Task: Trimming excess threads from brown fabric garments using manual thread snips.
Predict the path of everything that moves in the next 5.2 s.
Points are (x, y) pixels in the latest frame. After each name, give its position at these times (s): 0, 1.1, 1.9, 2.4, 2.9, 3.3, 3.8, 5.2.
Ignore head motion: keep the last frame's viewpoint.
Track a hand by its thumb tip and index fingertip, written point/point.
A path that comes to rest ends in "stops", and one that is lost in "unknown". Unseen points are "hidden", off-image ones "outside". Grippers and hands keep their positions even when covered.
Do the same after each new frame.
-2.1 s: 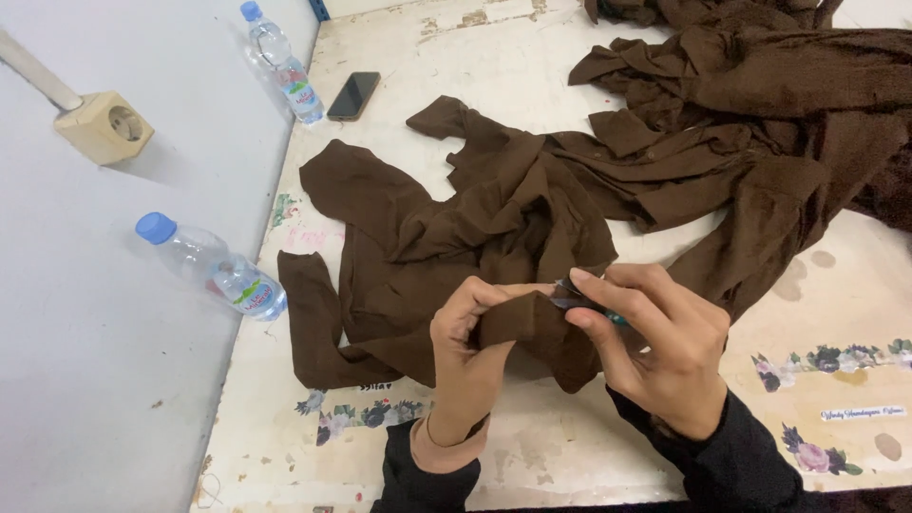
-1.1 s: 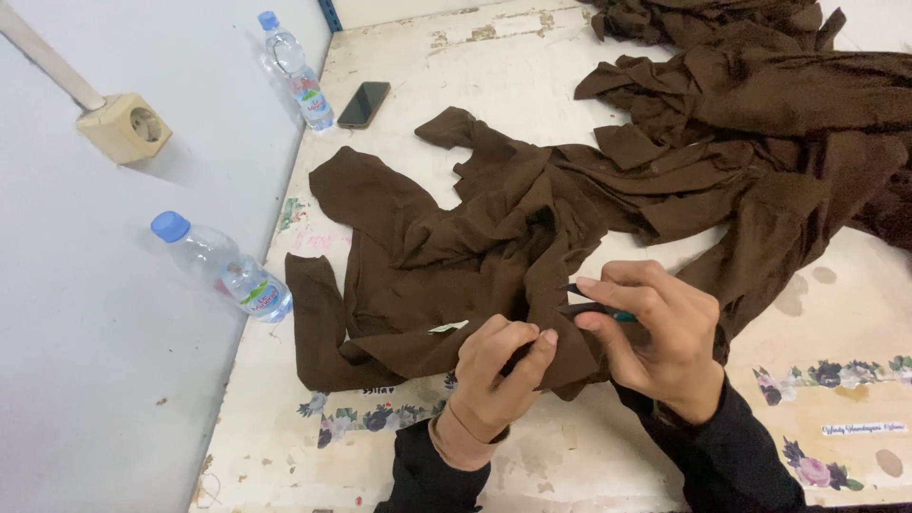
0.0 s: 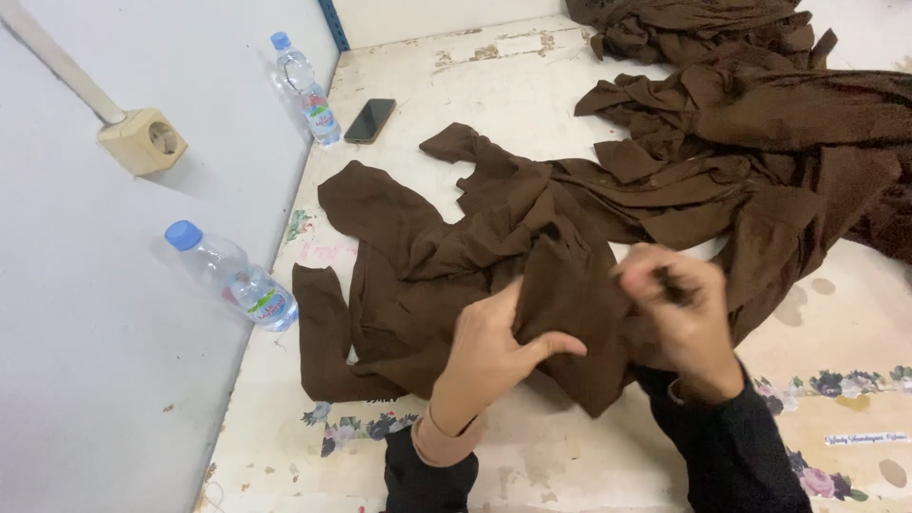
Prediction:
brown fabric shirt: (477, 274) (514, 288) (517, 291) (529, 280) (510, 280) (509, 278) (508, 282) (514, 291)
black and teal thread snips: (673, 288) (686, 258) (658, 333) (632, 318) (571, 306) (574, 310) (563, 311) (615, 302)
left hand: (582, 345)/(544, 311) (491, 291)/(457, 317) (487, 281)/(514, 273) (530, 290)/(533, 272) (503, 295)/(507, 291) (503, 295)/(505, 297) (511, 302)/(515, 298) (504, 288)/(513, 275)
right hand: (617, 277)/(615, 284) (639, 243)/(638, 261) (591, 332)/(595, 340) (598, 313)/(584, 333) (554, 310)/(552, 290) (562, 309)/(554, 298) (550, 317)/(551, 298) (570, 275)/(565, 289)

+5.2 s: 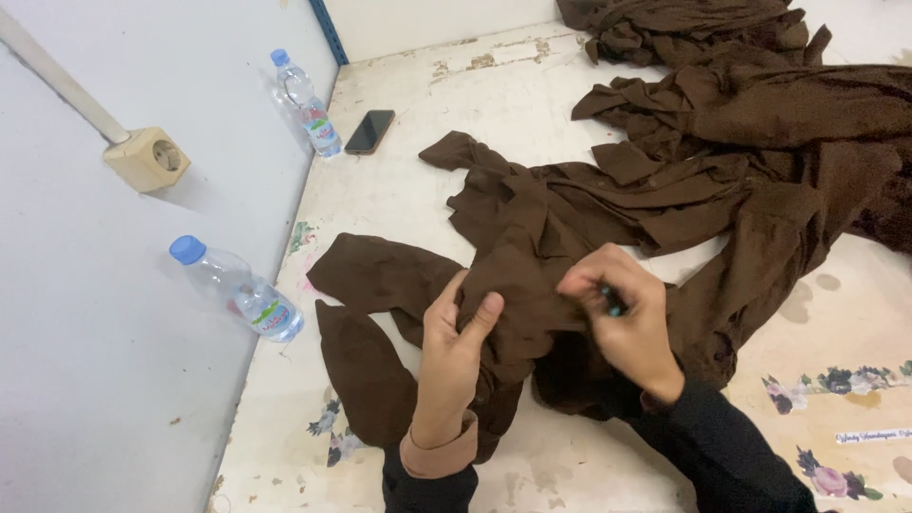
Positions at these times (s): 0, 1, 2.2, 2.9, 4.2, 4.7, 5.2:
brown fabric shirt: (510, 292) (512, 308) (519, 306) (516, 309) (524, 308) (538, 308) (546, 319)
black and teal thread snips: (610, 301) (602, 300) (616, 309) (591, 322) (706, 260) (596, 300) (658, 290)
left hand: (499, 289)/(508, 277) (505, 300)/(498, 286) (504, 297)/(496, 284) (504, 298)/(495, 291) (487, 307)/(471, 294) (551, 324)/(536, 294) (540, 326)/(543, 315)
right hand: (565, 275)/(560, 289) (580, 311)/(589, 275) (586, 338)/(586, 279) (565, 333)/(566, 301) (654, 255)/(669, 284) (548, 309)/(534, 289) (599, 265)/(607, 249)

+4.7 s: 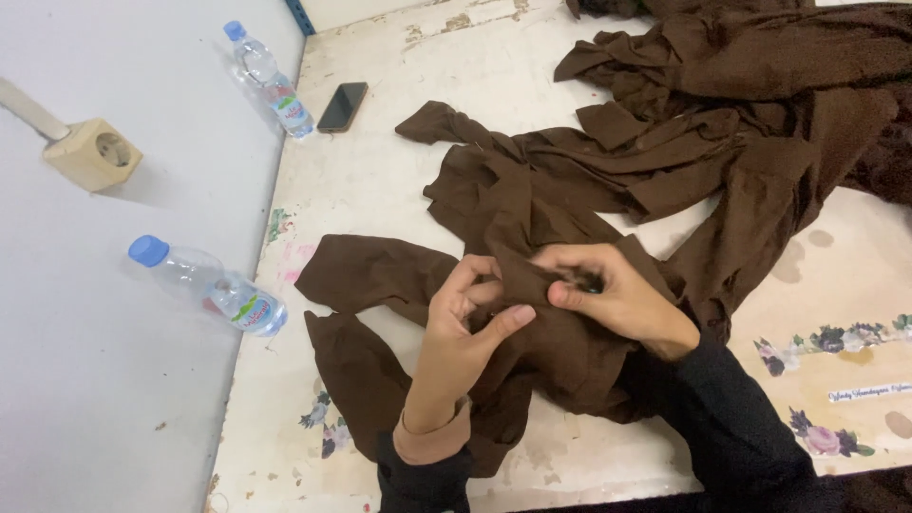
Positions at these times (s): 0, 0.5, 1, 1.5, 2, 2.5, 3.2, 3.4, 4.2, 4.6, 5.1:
brown fabric shirt: (520, 292) (528, 304) (528, 299) (524, 317) (528, 287) (529, 305) (534, 321) (532, 319) (511, 358) (514, 361) (511, 371)
black and teal thread snips: (581, 281) (645, 269) (631, 262) (602, 295) (644, 275) (638, 265) (683, 343) (644, 472) outside (566, 466) (561, 498)
left hand: (533, 310)/(517, 278) (521, 313)/(524, 300) (546, 342)/(555, 343) (525, 296)/(525, 294) (560, 318)/(559, 325) (472, 275)/(490, 295) (506, 274)/(512, 272) (479, 329)/(500, 329) (479, 492)/(467, 477) (516, 492)/(497, 483) outside
right hand: (530, 293)/(516, 271) (583, 245)/(590, 227) (603, 261)/(555, 192) (547, 291)/(544, 293) (597, 276)/(593, 290) (582, 265)/(591, 277) (633, 286)/(624, 283) (625, 420)/(598, 410) outside/(548, 498) (550, 452)/(538, 438) outside/(556, 495)

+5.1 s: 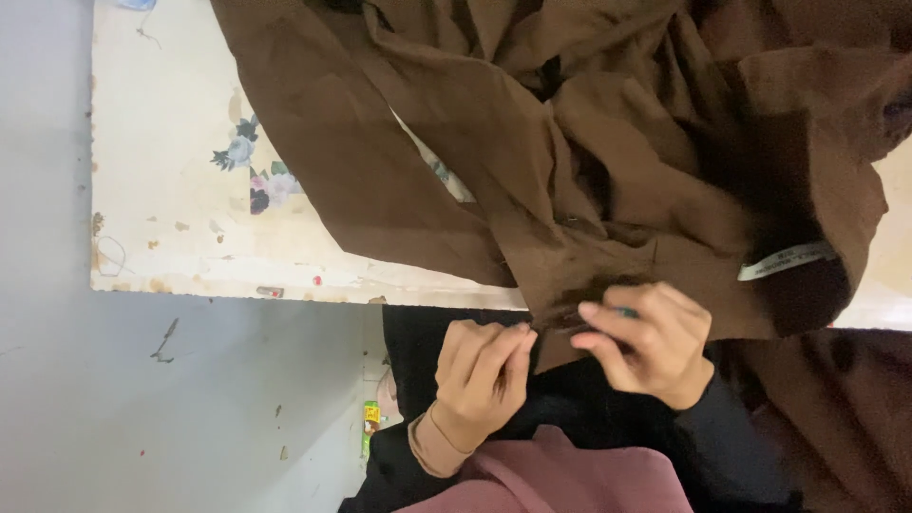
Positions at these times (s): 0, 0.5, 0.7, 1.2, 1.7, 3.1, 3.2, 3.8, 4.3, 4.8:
black and teal thread snips: (596, 315) (573, 328) (592, 326) (597, 369) (630, 388) (583, 335) (608, 340) (621, 349) (604, 382) (574, 313)
left hand: (528, 335)/(523, 332) (536, 362)/(539, 349) (534, 369)/(536, 350) (538, 365)/(544, 362) (513, 366)/(519, 362) (529, 327)/(491, 323) (526, 326)/(487, 330) (496, 255)/(499, 257) (540, 312)/(554, 303) (516, 329)/(527, 331)
right hand: (575, 341)/(590, 311) (558, 334)/(554, 320) (578, 336)/(575, 324) (560, 347)/(553, 343) (590, 369)/(586, 385) (563, 323)/(554, 310) (591, 318)/(555, 314) (579, 326)/(567, 344) (558, 358)/(550, 364) (553, 324)/(554, 300)

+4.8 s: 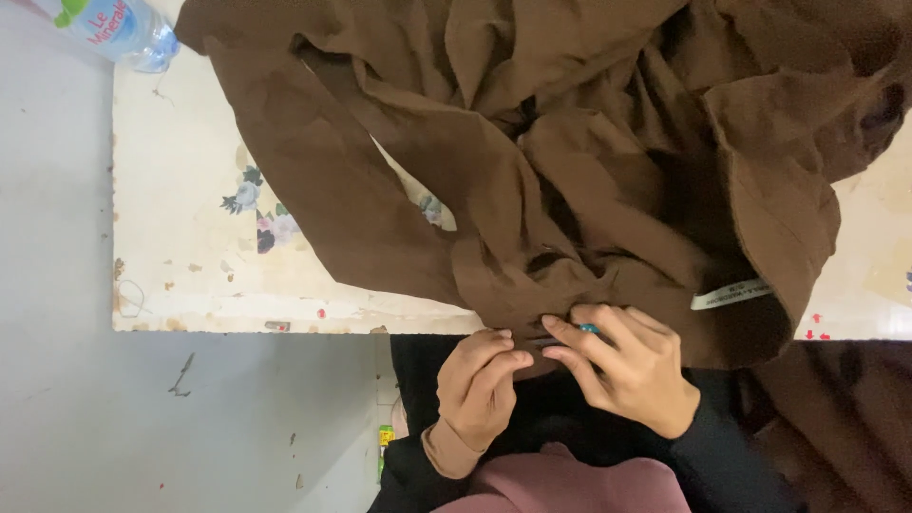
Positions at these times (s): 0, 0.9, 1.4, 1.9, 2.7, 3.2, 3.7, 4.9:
brown fabric shirt: (542, 157) (545, 158) (550, 154) (565, 143) (589, 145) (604, 147) (599, 164) (546, 148)
black and teal thread snips: (567, 335) (605, 319) (658, 323) (789, 306) (843, 280) (831, 282) (812, 301) (898, 378)
left hand: (511, 353)/(522, 355) (510, 327)/(501, 352) (509, 316)/(488, 345) (404, 270)/(399, 308) (514, 263)/(513, 268) (682, 316)/(662, 306) (653, 301)/(646, 318) (728, 468)/(716, 456)
right hand: (547, 347)/(547, 323) (580, 331)/(587, 295) (613, 336)/(641, 291) (747, 270)/(804, 219) (843, 261)/(850, 230) (834, 301)/(858, 235) (822, 289)/(832, 250) (810, 343)/(822, 362)

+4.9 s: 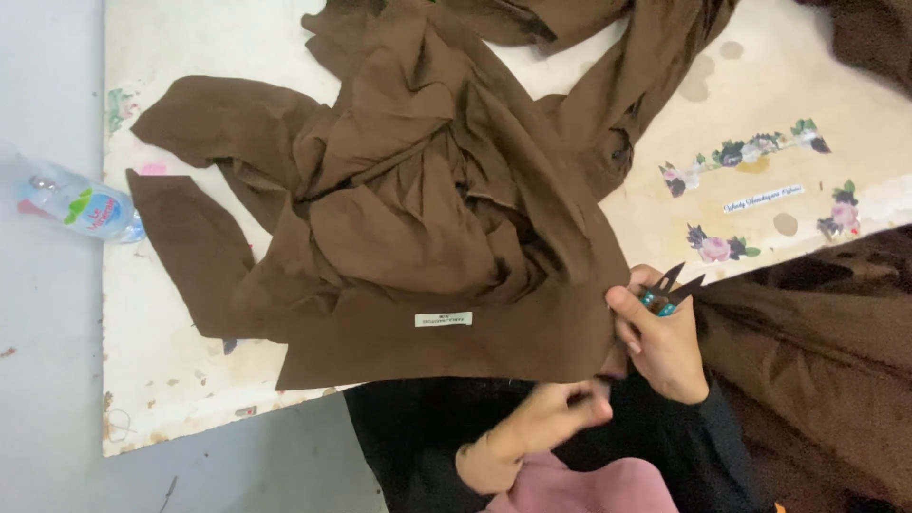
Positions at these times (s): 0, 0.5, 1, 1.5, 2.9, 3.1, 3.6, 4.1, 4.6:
brown fabric shirt: (406, 214) (413, 216) (402, 212) (390, 203) (380, 188) (374, 177) (370, 116) (414, 131) (385, 156)
black and teal thread snips: (665, 294) (697, 292) (683, 261) (620, 245) (652, 225) (603, 249) (672, 140) (731, 69) (584, 161)
left hand: (611, 407)/(609, 404) (581, 310)/(597, 309) (510, 295)/(493, 277) (400, 283)/(439, 238) (425, 308)/(384, 290) (379, 343)/(361, 319) (156, 244)/(217, 176) (93, 190)/(143, 106) (334, 152)/(361, 202)
right hand: (612, 289)/(624, 300) (654, 260)/(635, 279) (648, 236)/(638, 252) (606, 210)/(606, 228) (617, 207)/(621, 206) (581, 243)/(555, 206) (632, 133)/(613, 137) (663, 58)/(700, 125) (518, 204)/(515, 184)

